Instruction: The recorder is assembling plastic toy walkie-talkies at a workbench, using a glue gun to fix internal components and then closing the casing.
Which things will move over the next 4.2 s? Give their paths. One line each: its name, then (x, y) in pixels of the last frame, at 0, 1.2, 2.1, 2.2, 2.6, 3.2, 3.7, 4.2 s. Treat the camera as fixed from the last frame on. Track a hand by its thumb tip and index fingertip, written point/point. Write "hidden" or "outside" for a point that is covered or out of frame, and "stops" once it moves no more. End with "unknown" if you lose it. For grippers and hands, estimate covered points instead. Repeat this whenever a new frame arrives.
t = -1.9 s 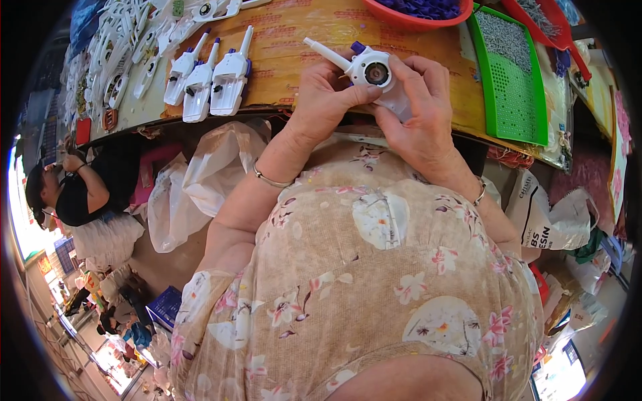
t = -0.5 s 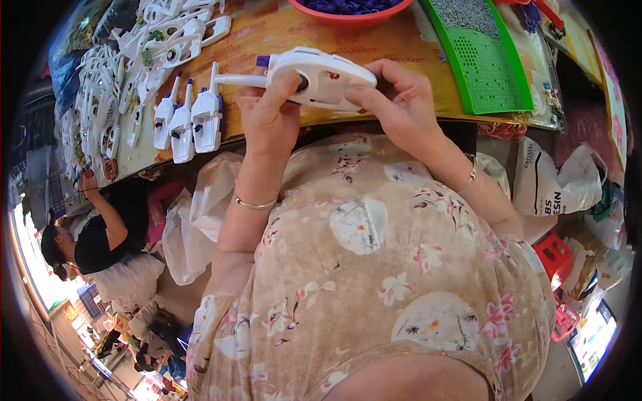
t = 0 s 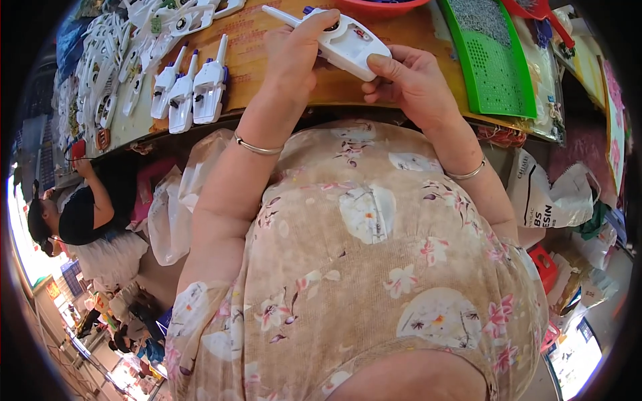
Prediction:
white toy walkie-talkie with purple knob: (346, 44) (369, 73) (353, 88) (363, 97) (362, 113) (366, 121) (373, 133) (375, 140)
left hand: (331, 13)/(331, 19) (372, 91)/(345, 35) (353, 37)/(358, 45) (366, 44)/(371, 54) (372, 59)/(373, 70) (382, 65)/(385, 77) (401, 77)/(404, 86) (401, 84)/(403, 94)
right hand: (370, 57)/(361, 59) (386, 54)/(383, 44) outside outside outside (478, 5)/(471, 2) (410, 34)/(405, 31) (402, 51)/(401, 50)

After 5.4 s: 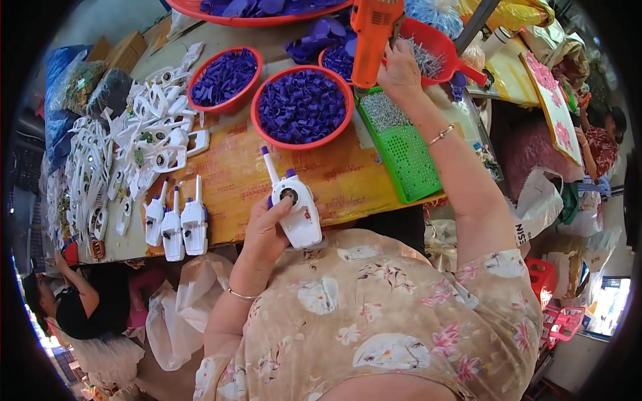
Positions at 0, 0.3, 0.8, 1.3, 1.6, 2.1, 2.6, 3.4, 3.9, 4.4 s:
white toy walkie-talkie with purple knob: (297, 212) (291, 208) (300, 196) (295, 210) (296, 212) (289, 201) (281, 197) (310, 180) (302, 203) (156, 217)
small purple antenna cap: (265, 150) (258, 151) (265, 136) (244, 159) (247, 155) (240, 157) (213, 164) (277, 139) (319, 126) (148, 171)
purple oval faceplate: hidden hidden (467, 93) (298, 192) (296, 185) (301, 196) (286, 195) (316, 175) (308, 198) (160, 218)
left hand: (291, 203)/(300, 190) (267, 193)/(291, 183) (288, 175)/(302, 165) (289, 182)/(297, 171) (275, 179)/(301, 166) (267, 177)/(283, 169) (270, 185)/(275, 154) (315, 213)/(300, 186) (304, 227)/(293, 209) (166, 234)/(150, 223)
right hand: (375, 60)/(378, 43) (371, 51)/(377, 42) (479, 104)/(481, 94) (313, 208)/(301, 168) (309, 208)/(295, 164) (315, 215)/(302, 180) (305, 209)/(302, 179) (332, 174)/(321, 162) (318, 194)/(307, 177) (308, 200)/(302, 190)

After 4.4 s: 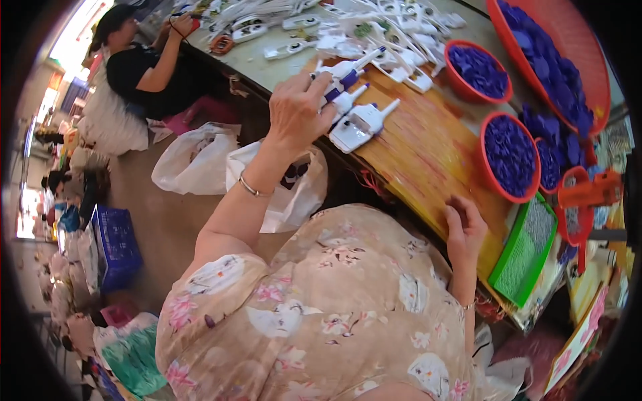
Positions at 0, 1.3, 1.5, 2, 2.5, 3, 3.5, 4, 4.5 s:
white toy walkie-talkie with purple knob: (335, 80) (310, 75) stops
small purple antenna cap: (382, 49) (343, 50) stops
white front shell with speaker: hidden hidden hidden (438, 8) (459, 118) (397, 137) (425, 164) (390, 203) (390, 203)
white back shell with antenna: hidden hidden hidden (443, 54) (428, 167) (426, 181) (456, 206) (469, 204) (478, 179)
small green circuit board: hidden hidden hidden hidden (432, 164) (431, 176) (433, 206) (442, 196) (465, 211)
left hand: (327, 101)/(328, 78) (391, 7)/outside outside outside (452, 88)/(475, 111) (404, 126)/(413, 127) (440, 155)/(445, 128) (450, 218)/(479, 187) (469, 177)/(475, 171)
right hand: (448, 209)/(450, 198) (445, 213)/(446, 205) (446, 213)/(446, 204) (445, 210)/(445, 204) (462, 215)/(467, 211) (459, 206)/(460, 190) (492, 223)/(495, 208) (502, 208)/(503, 191) (458, 202)/(471, 191)

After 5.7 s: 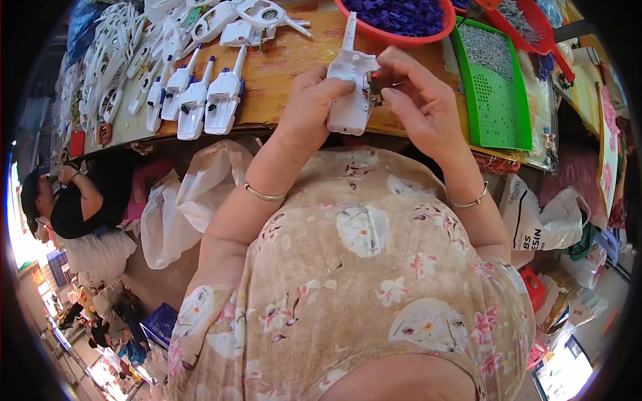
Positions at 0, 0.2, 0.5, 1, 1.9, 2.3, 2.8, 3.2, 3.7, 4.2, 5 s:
white front shell with speaker: hidden hidden (406, 83) (397, 115) (398, 136) (407, 142) (414, 118) hidden hidden hidden hidden
white back shell with antenna: (350, 91) (354, 97) (345, 92) (363, 107) (367, 115) (368, 119) (368, 119) (372, 123) (369, 121) stops
small green circuit board: (373, 98) (379, 101) (385, 106) (377, 87) (374, 96) (377, 99) (378, 100) (378, 103) (377, 105) (375, 104) (369, 101)
left hand: (350, 84)/(358, 74) (355, 89)/(365, 74) (351, 90)/(360, 72) (363, 107)/(376, 83) (365, 103)/(383, 89) (367, 111)/(385, 85) (367, 117)/(388, 92) (372, 121)/(391, 95) (367, 106)/(385, 94) (368, 111)/(383, 95) (359, 109)/(380, 85)
right hand: (387, 92)/(379, 67) (391, 92)/(376, 77) (395, 89)/(391, 80) (392, 77)/(393, 74) (392, 90)/(399, 91) (396, 89)/(402, 89) (396, 93)/(403, 94) (397, 96)/(404, 98) (395, 101)/(401, 103) (389, 102)/(399, 103) (384, 97)/(393, 97)

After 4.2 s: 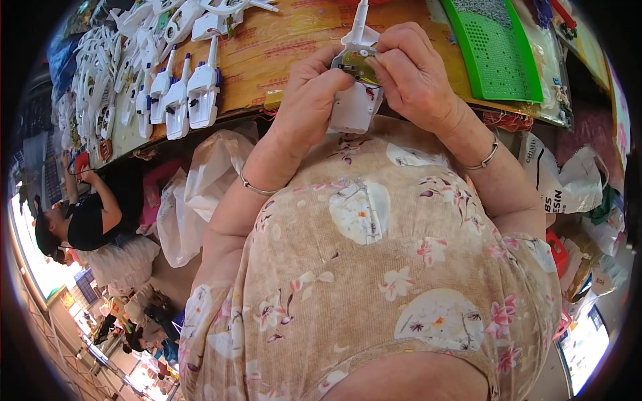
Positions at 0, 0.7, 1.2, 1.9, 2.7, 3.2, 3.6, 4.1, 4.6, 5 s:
white back shell with antenna: (355, 88) (352, 90) (358, 86) (360, 93) (362, 92) (361, 88) (355, 82) (358, 78) (360, 78) (364, 74)
small green circuit board: (357, 66) (351, 64) (361, 61) (360, 68) (357, 69) (357, 65) (352, 60) (356, 56) (356, 55) (361, 54)
orange electric screwdriver: hidden hidden hidden hidden hidden hidden hidden hidden outside (549, 15)
left hand: (351, 75)/(366, 55) (341, 74)/(361, 46) (335, 77)/(366, 46) (348, 79)/(369, 61) (345, 80)/(368, 64) (349, 77)/(369, 61) (344, 68)/(363, 55) (345, 62)/(363, 51) (347, 67)/(367, 52) (351, 65)/(370, 52)
right hand: (373, 62)/(383, 61) (366, 57)/(375, 56) (376, 54)/(384, 52) (379, 61)/(388, 61) (373, 59)/(382, 58) (375, 57)/(382, 52) (517, 23)/(525, 20) unknown

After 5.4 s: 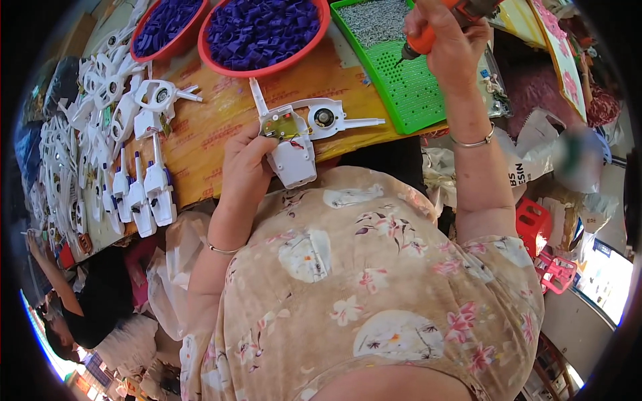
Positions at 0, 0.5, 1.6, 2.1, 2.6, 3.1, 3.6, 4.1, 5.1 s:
white back shell with antenna: (289, 147) (290, 147) (293, 143) (296, 143) (298, 141) (296, 143) (296, 155) (301, 165) (304, 171)
small green circuit board: (281, 127) (281, 128) (286, 124) (288, 123) (290, 122) (290, 121) (293, 133) (299, 144) (306, 151)
orange electric screwdriver: (443, 20) (420, 11) (401, 31) (332, 62) (340, 59) (345, 54) hidden hidden hidden
left hand: (274, 140)/(288, 117) (275, 142)/(287, 117) (279, 136)/(294, 117) (282, 135)/(298, 123) (283, 132)/(301, 123) (283, 133)/(297, 117) (282, 133)/(294, 115) (292, 139)/(303, 127) (291, 149)/(313, 133)
right hand: outside outside (397, 9)/outside (265, 110)/(283, 42) (269, 113)/(305, 36) (274, 115)/(297, 43) (303, 98)/(302, 74) (298, 129)/(295, 118) (300, 123)/(305, 121)

